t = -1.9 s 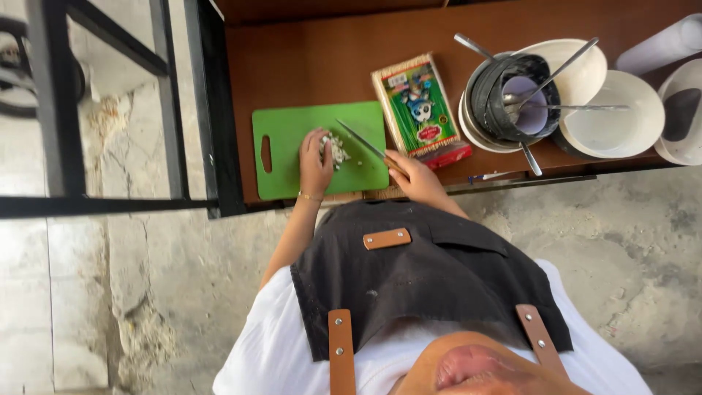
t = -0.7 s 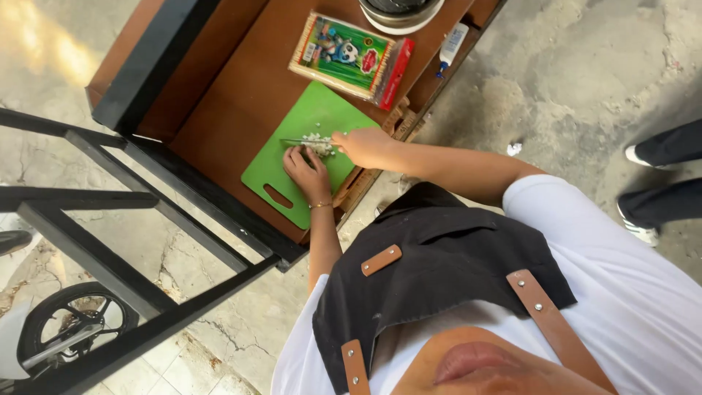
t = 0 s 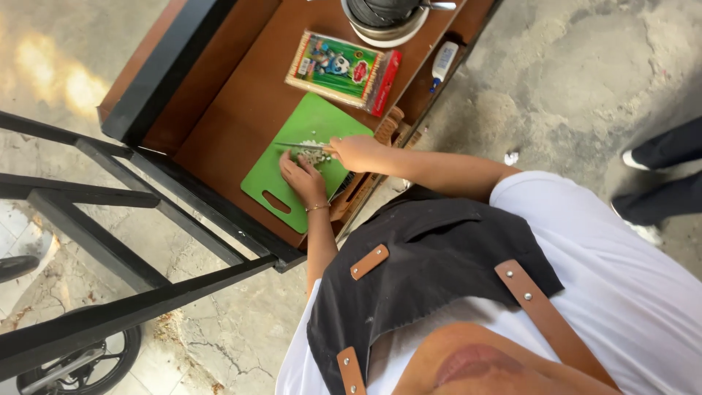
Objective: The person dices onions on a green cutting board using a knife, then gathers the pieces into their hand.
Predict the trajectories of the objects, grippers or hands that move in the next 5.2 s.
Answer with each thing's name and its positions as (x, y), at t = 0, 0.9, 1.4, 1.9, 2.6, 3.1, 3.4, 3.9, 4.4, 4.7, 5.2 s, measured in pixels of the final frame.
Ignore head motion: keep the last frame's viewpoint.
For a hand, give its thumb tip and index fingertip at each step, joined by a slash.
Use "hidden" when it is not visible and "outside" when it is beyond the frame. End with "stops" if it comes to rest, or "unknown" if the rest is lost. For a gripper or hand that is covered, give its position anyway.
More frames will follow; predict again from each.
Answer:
kitchen knife with wooden handle: (310, 147) (324, 160) (335, 168) (328, 155) (334, 159) (335, 145) (329, 154) (323, 151) (328, 159) (322, 145) (332, 151)
left hand: (301, 156)/(290, 150) (305, 153)/(285, 141) (313, 155)/(294, 143) (311, 151)/(289, 140) (313, 160)/(300, 139) (325, 158)/(303, 134) (327, 158)/(311, 137) (324, 158)/(304, 137) (324, 155)/(306, 137) (331, 157)/(298, 136) (330, 155)/(302, 135)
right hand: (333, 156)/(337, 149) (345, 172)/(349, 167) (351, 179)/(357, 172) (347, 167)/(353, 162) (353, 176)/(359, 169) (351, 157)/(353, 152) (344, 166)/(347, 159) (345, 165)/(351, 162) (346, 177)/(349, 172) (344, 162)/(352, 159) (351, 167)/(355, 158)

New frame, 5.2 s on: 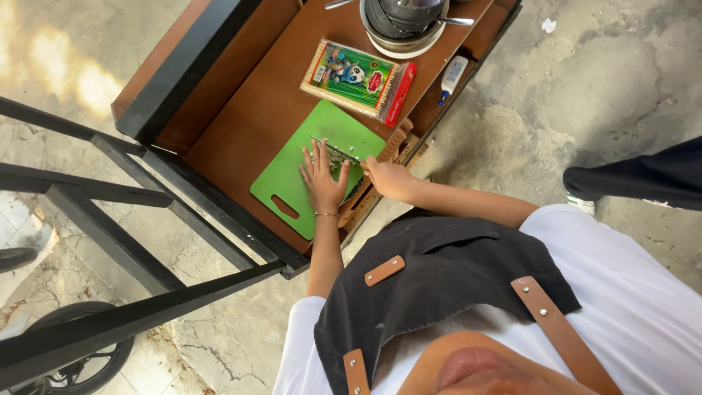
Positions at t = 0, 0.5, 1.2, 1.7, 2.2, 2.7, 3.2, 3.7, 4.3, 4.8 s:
left hand: (348, 160)/(323, 139) (350, 164)/(321, 145) (348, 167)/(328, 153) (356, 163)/(324, 144) (355, 163)/(324, 144) (359, 160)/(333, 142) (357, 156)/(326, 141) (357, 158)/(328, 142) (348, 159)/(324, 146) (347, 158)/(322, 145)
right hand: (367, 174)/(371, 166) (379, 164)/(387, 159) (375, 173)/(382, 169) (376, 179)/(379, 173) (374, 168)/(383, 164) (374, 167)/(378, 165) (372, 172)/(377, 167) (377, 173)/(384, 171) (374, 177)/(380, 172) (375, 158)/(376, 156)

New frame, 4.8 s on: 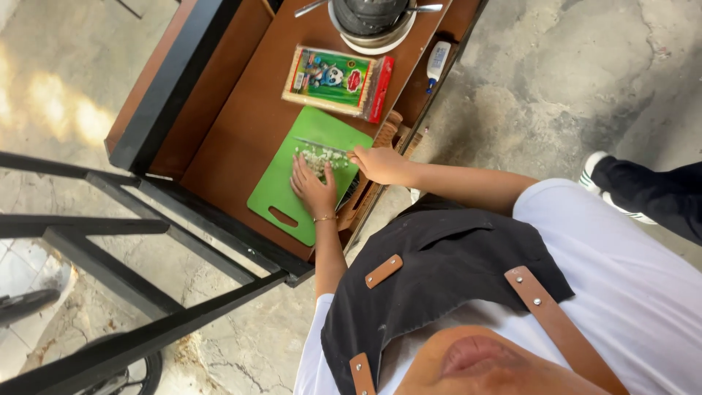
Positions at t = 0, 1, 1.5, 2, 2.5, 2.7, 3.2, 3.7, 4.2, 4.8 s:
kitchen knife with wooden handle: (333, 150) (338, 155) (333, 160) (339, 156) (345, 152) (339, 150) (323, 145) (335, 137) (318, 156) (326, 165)
right hand: (353, 160)/(355, 157) (355, 164)/(359, 161) (356, 173)/(360, 166) (345, 142)/(350, 141) (345, 154)/(347, 152) (342, 153)/(345, 150) (346, 153)/(351, 147) (357, 152)/(364, 146) (344, 169)/(351, 163) (345, 176)/(352, 170)

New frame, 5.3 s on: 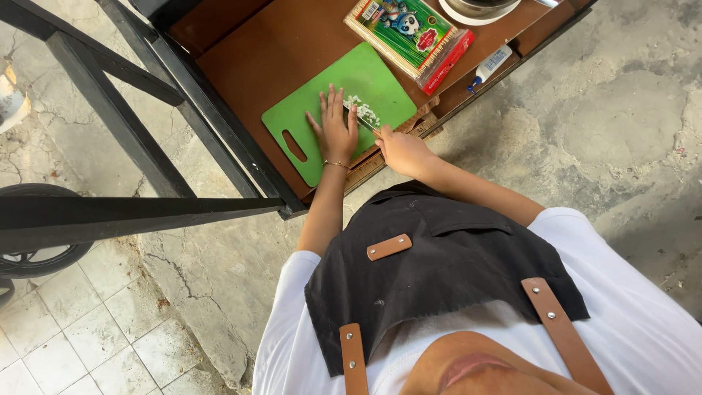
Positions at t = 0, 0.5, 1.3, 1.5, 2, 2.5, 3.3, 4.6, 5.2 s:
kitchen knife with wooden handle: (367, 124) (369, 126) (371, 129) (368, 130) (365, 133) (359, 131) (355, 130) (381, 105) (369, 113)
left hand: (353, 107)/(342, 90) (361, 106)/(342, 80) (366, 108)/(343, 83) (359, 107)/(334, 85) (353, 106)/(333, 86) (342, 108)/(325, 92) (331, 108)/(316, 88) (319, 102)/(317, 94) unknown
right hand: (379, 142)/(387, 138) (379, 144)/(387, 139) (380, 148)/(388, 142) (379, 147)/(388, 142) (376, 150)/(384, 144) (374, 148)/(381, 143) (371, 149)/(378, 143) (386, 120)/(393, 114) (388, 111)/(388, 110)

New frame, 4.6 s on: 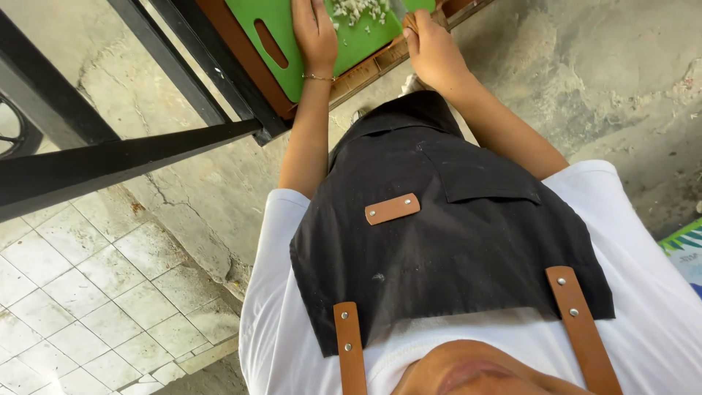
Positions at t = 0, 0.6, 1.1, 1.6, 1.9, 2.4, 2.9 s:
kitchen knife with wooden handle: (399, 10) (382, 20) (369, 28) (372, 13) (364, 20) (374, 13) (377, 22)
right hand: (404, 32)/(413, 24) (408, 21)/(409, 18) (388, 69)/(394, 54) (389, 45)/(395, 43) (385, 56)/(387, 47) (388, 49)/(396, 48) (390, 51)/(397, 50)

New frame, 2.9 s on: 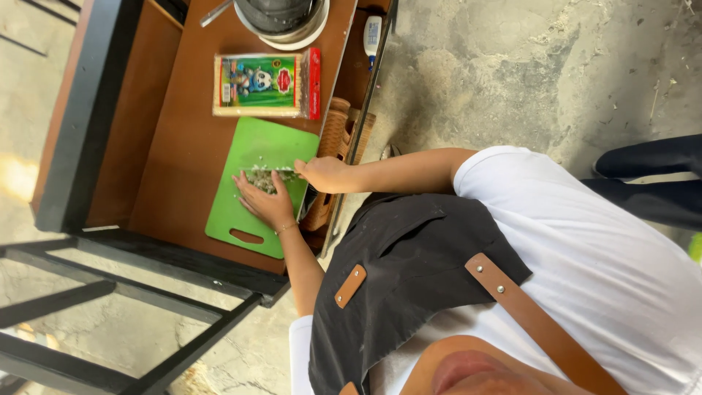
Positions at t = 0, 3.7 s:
right hand: (302, 176)/(307, 171) (279, 166)/(279, 160)

